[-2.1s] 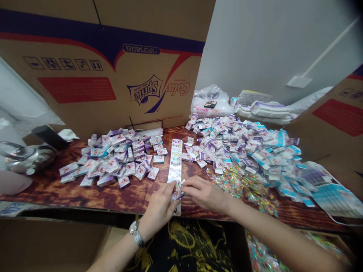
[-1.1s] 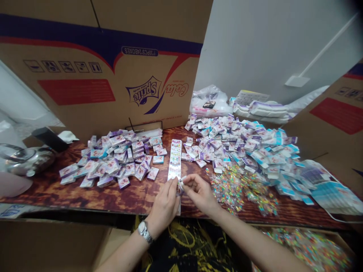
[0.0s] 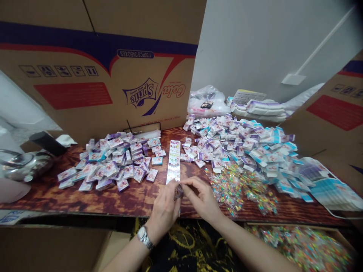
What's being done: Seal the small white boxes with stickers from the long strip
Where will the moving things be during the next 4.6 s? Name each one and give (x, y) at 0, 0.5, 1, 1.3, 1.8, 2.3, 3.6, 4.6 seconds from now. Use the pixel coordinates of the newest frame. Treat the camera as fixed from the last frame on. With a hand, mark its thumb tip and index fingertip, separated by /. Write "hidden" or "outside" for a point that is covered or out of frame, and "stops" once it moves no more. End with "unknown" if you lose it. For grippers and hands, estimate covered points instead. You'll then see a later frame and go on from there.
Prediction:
small white and purple box: (178, 190) (177, 186) (177, 188) (168, 181) hidden hidden hidden hidden
colorful sticker strip: (174, 162) (174, 162) (174, 162) (174, 162) (174, 162) (172, 178) (171, 189) hidden
left hand: (176, 196)/(178, 181) (175, 194)/(172, 176) (175, 195)/(172, 177) (163, 182)/(160, 165) (170, 183)/(172, 171) (178, 195)/(179, 188) (171, 186)/(178, 185) (181, 191)/(179, 179)
right hand: (184, 188)/(179, 185) (183, 192)/(175, 184) (181, 195)/(176, 179) (175, 190)/(172, 172) (174, 172)/(172, 158) (175, 169)/(171, 167) (178, 199)/(169, 195) (198, 167)/(195, 166)

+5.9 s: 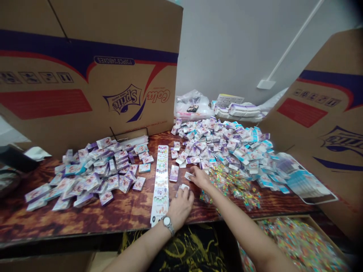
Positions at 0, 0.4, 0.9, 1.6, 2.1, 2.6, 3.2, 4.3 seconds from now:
small white and purple box: (183, 189) (191, 192) (177, 196) (168, 197) (168, 200) (171, 197) (170, 196) (168, 199)
colorful sticker strip: (188, 176) (190, 175) (185, 180) (175, 192) (174, 196) hidden hidden hidden
tiny clear bag of colorful beads: hidden hidden (184, 183) (175, 191) (174, 197) (175, 196) hidden hidden
left hand: (186, 200)/(190, 193) (182, 203)/(187, 187) (169, 205)/(176, 185) (162, 206)/(168, 186) (162, 209)/(171, 189) (166, 207)/(171, 189) (167, 203)/(170, 185) (167, 207)/(171, 188)
right hand: (190, 175)/(191, 170) (189, 175)/(186, 173) (184, 181)/(182, 180) (184, 198)/(175, 199) (182, 205)/(171, 207) (177, 192)/(175, 189) (175, 195)/(171, 191) (174, 196)/(169, 196)

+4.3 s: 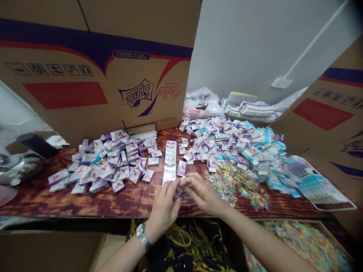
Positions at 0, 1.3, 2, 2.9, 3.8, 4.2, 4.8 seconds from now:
small white and purple box: (179, 191) (178, 186) (179, 189) (147, 167) hidden hidden hidden
colorful sticker strip: (170, 166) (170, 166) (170, 166) (170, 166) (170, 166) (165, 178) (151, 188)
left hand: (177, 198)/(182, 181) (176, 195)/(175, 177) (175, 198)/(176, 180) (152, 171)/(148, 157) (170, 193)/(174, 190) (174, 203)/(177, 195) (162, 179)/(172, 186)
right hand: (185, 188)/(180, 188) (185, 188)/(179, 182) (183, 189)/(180, 187) (180, 179)/(176, 170) (171, 169)/(168, 166) (170, 171)/(167, 169) (178, 193)/(171, 190)

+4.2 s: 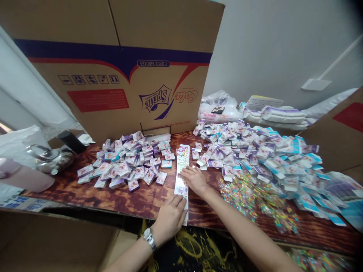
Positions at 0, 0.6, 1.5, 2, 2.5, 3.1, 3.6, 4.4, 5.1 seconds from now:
small white and purple box: (196, 174) (196, 174) (196, 174) (196, 174) (196, 174) (214, 210) (187, 197) (186, 195) (190, 197)
colorful sticker strip: (181, 184) (182, 200) (183, 196) (184, 195) (196, 171) (218, 194) (206, 184) (210, 201) (205, 191)
left hand: (187, 210)/(190, 202) (176, 184)/(186, 192) (183, 190)/(190, 191) (183, 200)/(185, 193) (196, 205)/(201, 196) (208, 209)/(209, 208) (184, 196)/(185, 190) (189, 203)/(186, 189) (187, 206)/(188, 191)
right hand: (183, 176)/(180, 173) (193, 201)/(185, 197) (188, 201)/(182, 200) (188, 198)/(188, 203) (196, 170)/(197, 174) (219, 196)/(220, 201) (207, 185)/(206, 186) (211, 200)/(206, 199) (207, 195)/(205, 193)

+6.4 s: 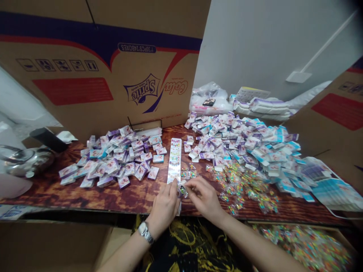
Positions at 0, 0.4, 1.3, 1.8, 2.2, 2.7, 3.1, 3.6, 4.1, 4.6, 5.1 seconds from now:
small white and purple box: (180, 190) (179, 190) (180, 189) (178, 190) (127, 133) hidden hidden hidden hidden hidden hidden
colorful sticker strip: (175, 162) (175, 162) (175, 162) (175, 162) (175, 162) (175, 176) (174, 187) (174, 183) (184, 186) (200, 168) (209, 181)
left hand: (176, 197)/(179, 179) (177, 195)/(180, 176) (179, 196)/(179, 178) (175, 192)/(174, 173) (146, 149)/(139, 133) (175, 190)/(179, 188) (169, 177)/(176, 178) (178, 193)/(182, 186) (180, 193)/(179, 185) (178, 189)/(179, 182) (187, 185)/(190, 180)
right hand: (189, 190)/(184, 188) (187, 192)/(182, 190) (185, 186)/(183, 184) (183, 195)/(177, 183) (175, 168)/(175, 154) (177, 169)/(173, 165) (185, 188)/(174, 183) (182, 200)/(171, 192) (182, 194)/(180, 190) (199, 169)/(198, 170) (205, 185)/(202, 175)

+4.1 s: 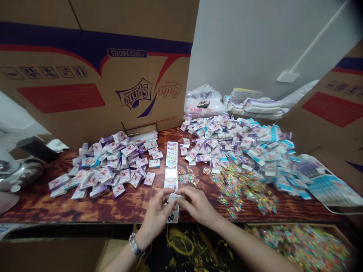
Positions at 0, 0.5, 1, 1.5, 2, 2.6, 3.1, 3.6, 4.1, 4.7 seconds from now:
small white and purple box: hidden hidden hidden hidden (197, 160) (181, 185) (183, 184) (182, 184) (179, 185) (177, 185)
colorful sticker strip: (175, 199) (195, 174) (203, 188) (202, 183) (205, 179) (189, 182) hidden hidden hidden hidden
tiny clear bag of colorful beads: hidden hidden hidden hidden (202, 182) (186, 181) (186, 184) hidden hidden hidden
left hand: (176, 200)/(176, 191) (175, 196)/(175, 188) (183, 191)/(187, 185) (192, 159)/(200, 156) (197, 162)/(197, 159) (187, 190)/(183, 181) (181, 192)/(185, 179) (181, 192)/(185, 180) (179, 192)/(178, 175) (176, 192)/(176, 173)
right hand: (178, 200)/(176, 196) (196, 172)/(195, 173) (203, 189)/(200, 178) (203, 185)/(199, 180) (206, 178)/(209, 180) (193, 186)/(189, 186) (188, 183)/(186, 182) (189, 185)/(185, 181) (185, 185)/(182, 183) (183, 191)/(177, 181)

